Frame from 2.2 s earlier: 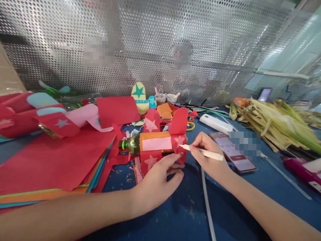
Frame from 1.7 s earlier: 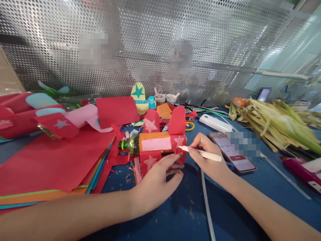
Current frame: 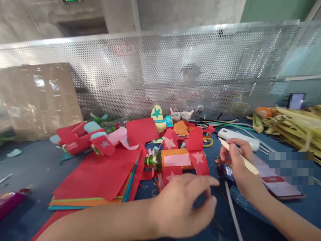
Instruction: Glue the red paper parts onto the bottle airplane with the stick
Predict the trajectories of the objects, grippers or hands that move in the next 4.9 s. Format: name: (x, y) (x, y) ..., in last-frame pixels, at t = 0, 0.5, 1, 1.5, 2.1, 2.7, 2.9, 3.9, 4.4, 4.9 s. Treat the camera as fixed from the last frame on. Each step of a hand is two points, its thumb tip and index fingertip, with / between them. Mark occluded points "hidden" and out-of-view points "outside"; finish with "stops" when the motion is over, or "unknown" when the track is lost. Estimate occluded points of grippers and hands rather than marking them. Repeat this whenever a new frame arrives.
bottle airplane with orange body and red wings: (177, 159) (179, 158) (182, 161) (183, 161) (177, 141) (185, 150) (190, 145) (183, 143) (198, 146) (199, 150)
white pen-like stick: (239, 157) (233, 156) (233, 155) (231, 156) (219, 163) (217, 173) (220, 162) (237, 151) (222, 180) (209, 176)
left hand: (209, 197)/(219, 183) (181, 162)/(182, 147) (184, 168)/(189, 152) (180, 168)/(191, 154) (174, 130)/(172, 133) (186, 140)/(182, 136) (169, 135)/(171, 132) (158, 138)/(160, 127) (184, 154)/(177, 142) (186, 155)/(180, 144)
right hand: (229, 143)/(227, 143) (220, 145)/(217, 149) (221, 144)/(218, 147) (219, 145)/(216, 149) (204, 164)/(205, 155) (197, 171)/(195, 151) (204, 163)/(200, 144) (224, 144)/(224, 142) (211, 172)/(207, 169) (202, 173)/(203, 174)

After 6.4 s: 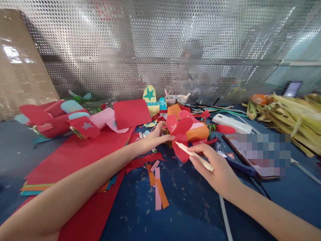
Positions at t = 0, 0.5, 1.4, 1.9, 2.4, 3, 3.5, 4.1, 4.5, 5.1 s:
white pen-like stick: (195, 156) (195, 155) (201, 150) (199, 154) (195, 156) (197, 154) (198, 150) (200, 152) (203, 154) (196, 154)
right hand: (192, 156)/(189, 154) (191, 155)/(189, 154) (198, 148)/(197, 150) (196, 151)/(195, 155) (193, 153)/(191, 156) (194, 152)/(192, 155) (195, 149)/(194, 150) (197, 149)/(196, 152) (198, 151)/(197, 155) (194, 155)/(190, 154)

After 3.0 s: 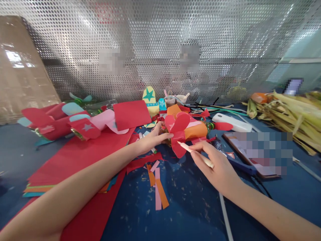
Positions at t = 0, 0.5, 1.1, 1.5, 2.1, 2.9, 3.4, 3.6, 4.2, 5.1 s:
white pen-like stick: (196, 154) (197, 150) (200, 152) (203, 154) (196, 154) (197, 154) (199, 153) (199, 154) (202, 155) (200, 154)
right hand: (194, 152)/(192, 155) (194, 149)/(193, 150) (197, 149)/(196, 152) (197, 151)/(197, 154) (193, 154)/(190, 154) (194, 152)/(192, 155) (196, 151)/(195, 155) (196, 151)/(197, 155) (200, 151)/(200, 156) (197, 150)/(197, 155)

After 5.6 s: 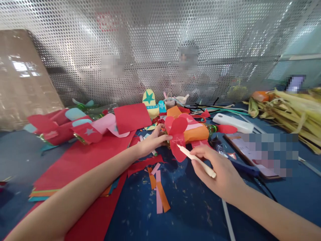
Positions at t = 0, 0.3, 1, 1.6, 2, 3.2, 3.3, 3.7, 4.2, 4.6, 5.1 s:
white pen-like stick: (197, 161) (199, 156) stops
right hand: (196, 160)/(192, 158) (196, 156)/(194, 156) (195, 154)/(194, 156) stops

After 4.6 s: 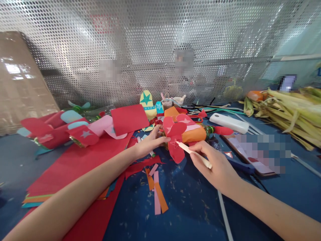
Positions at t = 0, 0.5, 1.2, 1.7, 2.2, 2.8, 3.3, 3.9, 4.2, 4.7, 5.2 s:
white pen-like stick: (195, 155) (194, 154) (195, 154) (195, 157) (190, 160) stops
right hand: (193, 153)/(192, 156) (192, 154)/(192, 157) (193, 154)/(193, 157) (194, 157)/(190, 157) (188, 163)/(183, 164) (186, 162)/(181, 163) (186, 162)/(182, 164) (187, 160)/(182, 162) stops

